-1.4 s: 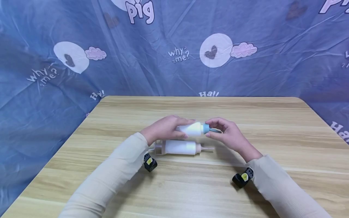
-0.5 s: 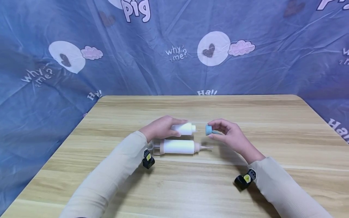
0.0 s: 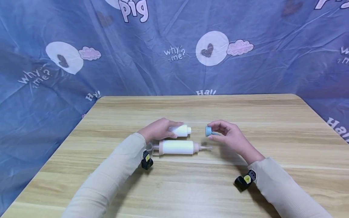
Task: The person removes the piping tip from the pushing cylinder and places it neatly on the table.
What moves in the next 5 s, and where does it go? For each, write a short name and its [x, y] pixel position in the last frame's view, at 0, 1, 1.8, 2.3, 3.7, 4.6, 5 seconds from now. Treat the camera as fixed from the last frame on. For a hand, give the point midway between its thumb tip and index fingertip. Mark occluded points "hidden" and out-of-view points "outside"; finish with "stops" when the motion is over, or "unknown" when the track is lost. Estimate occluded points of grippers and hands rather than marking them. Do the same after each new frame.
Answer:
blue coupler ring: [208, 131] [206, 131] [203, 130] [201, 132] [197, 129] [200, 133] [200, 132]
blue piping tip: [215, 133] [213, 133] [209, 132] hidden [203, 131] [194, 134] [194, 133]
left hand: [184, 131] [188, 127] [205, 130] [205, 132] [200, 129] [204, 133] [203, 132]

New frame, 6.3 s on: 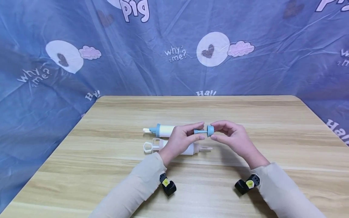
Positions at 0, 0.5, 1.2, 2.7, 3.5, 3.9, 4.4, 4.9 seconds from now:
white and pink piping cylinder: [164, 145] [164, 145] [164, 145] [164, 145] [164, 145] [164, 145] [176, 147] [176, 147]
blue coupler ring: [210, 131] [224, 125] [245, 124] [243, 133] [240, 135] stops
blue piping tip: [200, 131] [208, 126] [223, 126] [235, 135] [224, 136] stops
left hand: [209, 130] [214, 126] [229, 128] [235, 136] [223, 126] [201, 137] [187, 148] [187, 148]
right hand: [215, 131] [229, 126] [249, 122] [245, 133] [238, 125] [230, 126] [220, 130] [219, 133]

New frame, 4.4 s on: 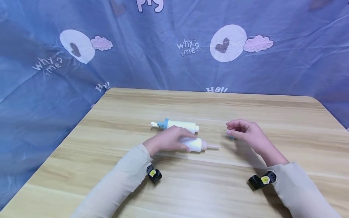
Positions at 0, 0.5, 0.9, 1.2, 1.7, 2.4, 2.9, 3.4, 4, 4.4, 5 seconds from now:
pink coupler ring: [204, 146] [204, 145] [204, 145] [205, 146] [209, 143] stops
pink piping tip: [213, 147] [213, 146] [213, 146] [213, 147] [216, 143] [221, 143] stops
right hand: [231, 129] [230, 132] [227, 133] [223, 135] [217, 139] [213, 144] [213, 145] [215, 146] [215, 141] [214, 143] [213, 145]

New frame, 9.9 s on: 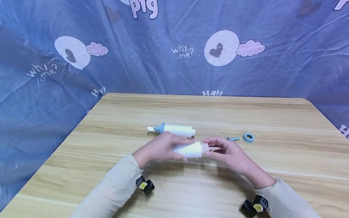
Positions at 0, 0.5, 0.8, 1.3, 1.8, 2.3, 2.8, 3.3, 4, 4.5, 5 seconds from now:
white and pink piping cylinder: [182, 150] [180, 150] [177, 149] [174, 152] [174, 152] [163, 149] stops
pink coupler ring: [205, 148] [207, 147] [207, 148] [207, 150] [206, 151] [205, 150] [203, 149] [203, 151] [197, 145] stops
pink piping tip: [215, 148] [216, 150] [215, 150] [214, 153] [214, 153] hidden hidden hidden [206, 148] stops
left hand: [194, 152] [192, 152] [188, 153] [184, 155] [183, 155] [191, 152] [205, 150] [208, 152] [201, 146] [199, 147] [200, 149]

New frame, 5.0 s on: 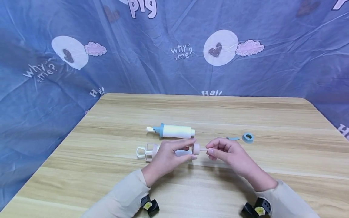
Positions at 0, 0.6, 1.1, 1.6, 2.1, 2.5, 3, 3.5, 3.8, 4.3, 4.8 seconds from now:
pink coupler ring: [196, 148] [199, 151] [200, 152] [199, 151] [202, 152] [207, 151] [227, 144] [253, 144] [258, 148] [257, 152] [256, 152]
pink piping tip: [203, 150] [193, 152] [192, 153] [191, 152] [193, 154] [197, 153] [211, 153] [227, 154] [234, 154] [240, 155] [238, 154]
left hand: [200, 150] [202, 152] [203, 153] [202, 152] [204, 154] [207, 154] [218, 155] [235, 155] [242, 156] [245, 158] [242, 158]
right hand: [212, 151] [209, 154] [209, 157] [208, 152] [205, 155] [212, 153] [233, 145] [259, 143] [263, 147] [260, 151] [258, 153]

